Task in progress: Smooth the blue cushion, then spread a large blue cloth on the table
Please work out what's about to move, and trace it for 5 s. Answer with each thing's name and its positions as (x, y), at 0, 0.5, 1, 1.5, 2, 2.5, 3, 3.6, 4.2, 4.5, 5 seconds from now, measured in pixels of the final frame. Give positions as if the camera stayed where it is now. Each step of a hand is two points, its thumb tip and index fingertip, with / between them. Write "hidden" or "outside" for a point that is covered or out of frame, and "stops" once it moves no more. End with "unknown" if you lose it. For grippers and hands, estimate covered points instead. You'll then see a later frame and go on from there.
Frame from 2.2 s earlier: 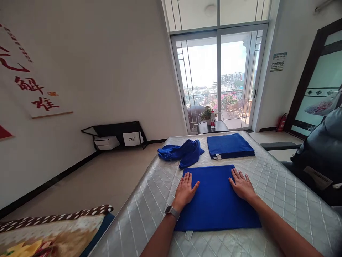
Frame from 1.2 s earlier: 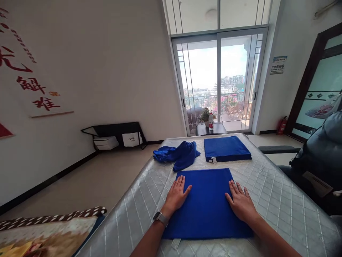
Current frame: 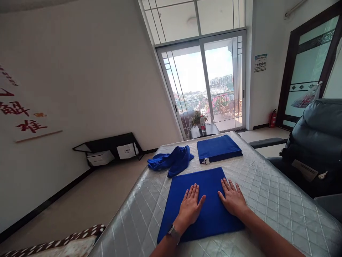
left hand: (204, 198)/(199, 186) (179, 203)/(173, 192) (179, 203)/(173, 192) (179, 205)/(174, 192) (183, 203)/(176, 192) (228, 200)/(225, 188) (195, 209)/(189, 195) (179, 217)/(174, 202) (179, 218)/(173, 203) (187, 218)/(183, 201) (230, 209)/(228, 194)

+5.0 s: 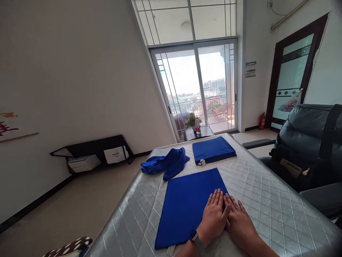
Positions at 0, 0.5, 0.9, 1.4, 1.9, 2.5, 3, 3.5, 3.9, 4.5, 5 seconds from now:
left hand: (228, 207)/(225, 193) (192, 218)/(186, 203) (176, 226)/(167, 211) (175, 227)/(167, 212) (181, 226)/(174, 208) (213, 242)/(208, 215) (179, 243)/(174, 224) (174, 240)/(169, 224) (174, 240)/(167, 224) (184, 237)/(177, 217) (218, 202)/(214, 189)
right hand: (224, 216)/(222, 199) (221, 214)/(223, 198) (221, 214)/(223, 198) (221, 223)/(224, 204) (223, 224)/(225, 205) (224, 225)/(225, 206) (223, 226)/(225, 206) (222, 226)/(224, 207) (216, 204)/(216, 191) (218, 200)/(220, 187) (220, 201)/(220, 189)

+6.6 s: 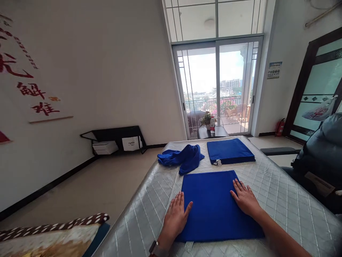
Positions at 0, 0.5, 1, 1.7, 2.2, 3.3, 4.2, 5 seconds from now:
left hand: (191, 204)/(184, 193) (192, 204)/(184, 193) (236, 210)/(232, 193) (201, 193)/(195, 183) (195, 194)/(187, 184) (194, 194)/(186, 185) (235, 179)/(229, 173) (197, 181)/(190, 175)

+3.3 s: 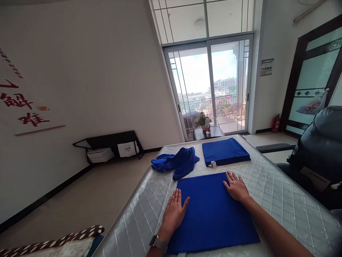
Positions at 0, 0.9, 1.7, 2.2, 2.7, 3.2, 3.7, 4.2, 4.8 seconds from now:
left hand: (188, 201)/(180, 191) (229, 181)/(223, 175) (191, 186)/(184, 180) (188, 186)/(182, 180) (188, 187)/(181, 180) (187, 187)/(182, 181) (225, 183)/(222, 177) (205, 184)/(201, 177) (190, 188)/(183, 181)

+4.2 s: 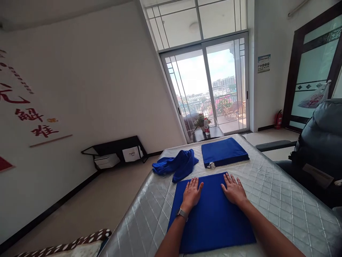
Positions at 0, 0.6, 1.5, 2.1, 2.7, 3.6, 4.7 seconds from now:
left hand: (203, 185)/(199, 179) (188, 189)/(182, 183) (187, 190)/(182, 183) (229, 192)/(227, 182) (193, 198)/(189, 188) (188, 200)/(183, 190) (232, 199)/(229, 186)
right hand: (222, 185)/(225, 175) (221, 185)/(224, 175) (221, 191)/(225, 180) (226, 193)/(225, 181) (222, 191)/(226, 180) (223, 194)/(226, 183) (229, 200)/(227, 186)

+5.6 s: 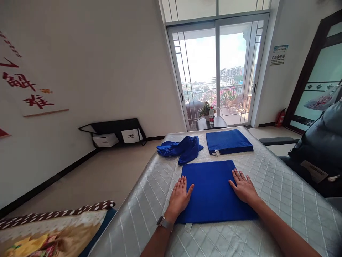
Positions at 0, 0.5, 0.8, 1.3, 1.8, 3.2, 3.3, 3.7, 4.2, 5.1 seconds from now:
left hand: (192, 188)/(186, 178) (192, 189)/(186, 179) (192, 188)/(186, 178) (241, 196)/(235, 182) (210, 192)/(203, 180) (203, 199)/(197, 184) (217, 204)/(213, 186) (240, 200)/(236, 185) (192, 206)/(185, 192) (203, 212)/(197, 194)

